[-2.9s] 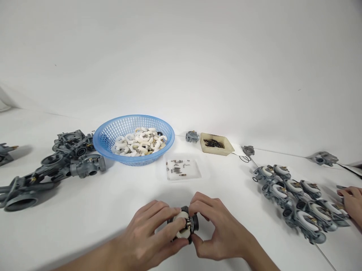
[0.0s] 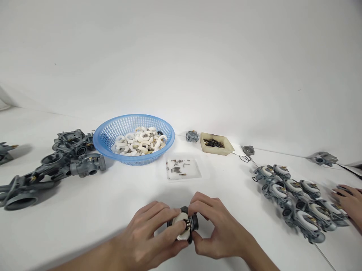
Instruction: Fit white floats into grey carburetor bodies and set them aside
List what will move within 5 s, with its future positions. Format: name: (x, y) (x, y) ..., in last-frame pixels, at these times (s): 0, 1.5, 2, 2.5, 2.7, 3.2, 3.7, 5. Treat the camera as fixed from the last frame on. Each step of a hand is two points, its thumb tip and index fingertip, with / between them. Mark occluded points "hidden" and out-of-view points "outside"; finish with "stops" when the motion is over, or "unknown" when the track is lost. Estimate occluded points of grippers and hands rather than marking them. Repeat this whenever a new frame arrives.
right hand: (200, 228)/(191, 220) (201, 229)/(192, 221) (202, 233)/(192, 221) (200, 232)/(192, 220) (200, 233)/(191, 221) (200, 232)/(191, 221) (199, 232)/(191, 221) (201, 239)/(195, 226)

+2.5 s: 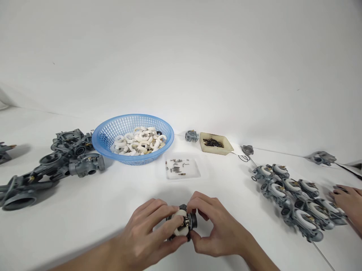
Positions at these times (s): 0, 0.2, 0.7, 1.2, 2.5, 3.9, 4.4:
left hand: (181, 232)/(183, 219) (180, 230)/(182, 218) (180, 229)/(182, 218) (179, 229)/(182, 218) (179, 237)/(183, 227) (180, 244)/(184, 230) (181, 243)/(185, 230)
right hand: (200, 231)/(191, 219) (200, 232)/(190, 220) (199, 231)/(190, 220) (199, 231)/(191, 220) (201, 238)/(194, 225) (203, 239)/(190, 222) (201, 239)/(181, 214)

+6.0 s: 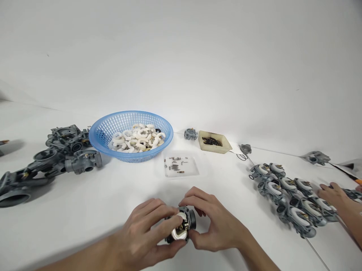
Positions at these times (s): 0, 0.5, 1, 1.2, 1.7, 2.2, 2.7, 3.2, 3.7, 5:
grey carburetor body with white float: (181, 225) (181, 224) (180, 220) (180, 218) stops
left hand: (178, 235)/(182, 220) (178, 234)/(181, 220) (181, 227)/(182, 209) (181, 222)/(182, 205) (181, 221)/(181, 205) (181, 222)/(181, 205) (179, 220)/(182, 204) (176, 220)/(182, 203) (178, 222)/(183, 204) (180, 222)/(184, 204)
right hand: (197, 232)/(179, 211) (196, 229)/(178, 208) (198, 225)/(186, 210) (196, 221)/(187, 210) (195, 220)/(188, 210) (195, 220)/(189, 212) (196, 219)/(189, 211) (196, 218)/(189, 212) (198, 218)/(189, 211) (191, 202)/(191, 208)

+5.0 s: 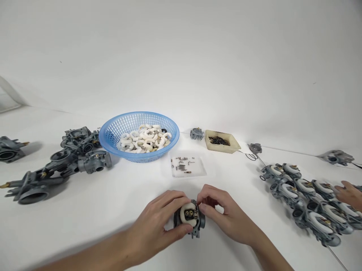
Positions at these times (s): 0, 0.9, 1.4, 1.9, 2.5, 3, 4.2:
right hand: (200, 204)/(200, 210) (206, 221)/(198, 211) (205, 222)/(197, 213) (205, 221)/(198, 214) (205, 222)/(198, 213) (206, 219)/(194, 220) (207, 222)/(198, 213)

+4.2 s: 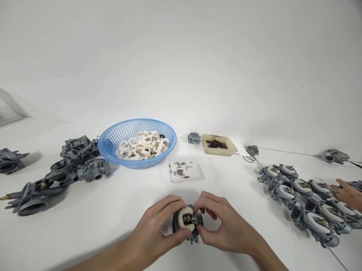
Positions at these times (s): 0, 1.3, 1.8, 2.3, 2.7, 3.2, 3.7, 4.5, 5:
grey carburetor body with white float: (187, 222) (188, 222) (188, 223) (188, 222) (188, 222) (187, 225) (226, 207) (185, 213) (185, 213)
left hand: (188, 229)/(189, 208) (188, 228)/(190, 210) (189, 229)/(191, 209) (184, 229)/(190, 210) (179, 210)/(182, 201) (177, 204)/(180, 193) (179, 207)/(182, 198) (178, 222)/(183, 202) (180, 220)/(187, 202)
right hand: (205, 226)/(196, 217) (205, 226)/(196, 219) (206, 228)/(196, 217) (195, 240)/(190, 211) (192, 248)/(180, 206) (192, 240)/(186, 210) (230, 225)/(223, 201) (188, 230)/(181, 201) (201, 216)/(193, 205)

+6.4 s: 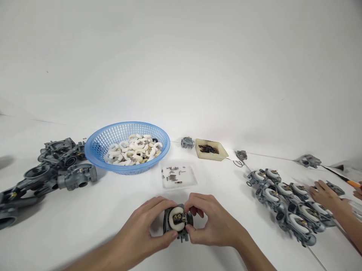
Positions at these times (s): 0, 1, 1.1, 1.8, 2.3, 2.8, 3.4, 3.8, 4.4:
left hand: (172, 228)/(179, 210) (169, 242)/(176, 208) (170, 239)/(177, 212) (174, 237)/(179, 214) stops

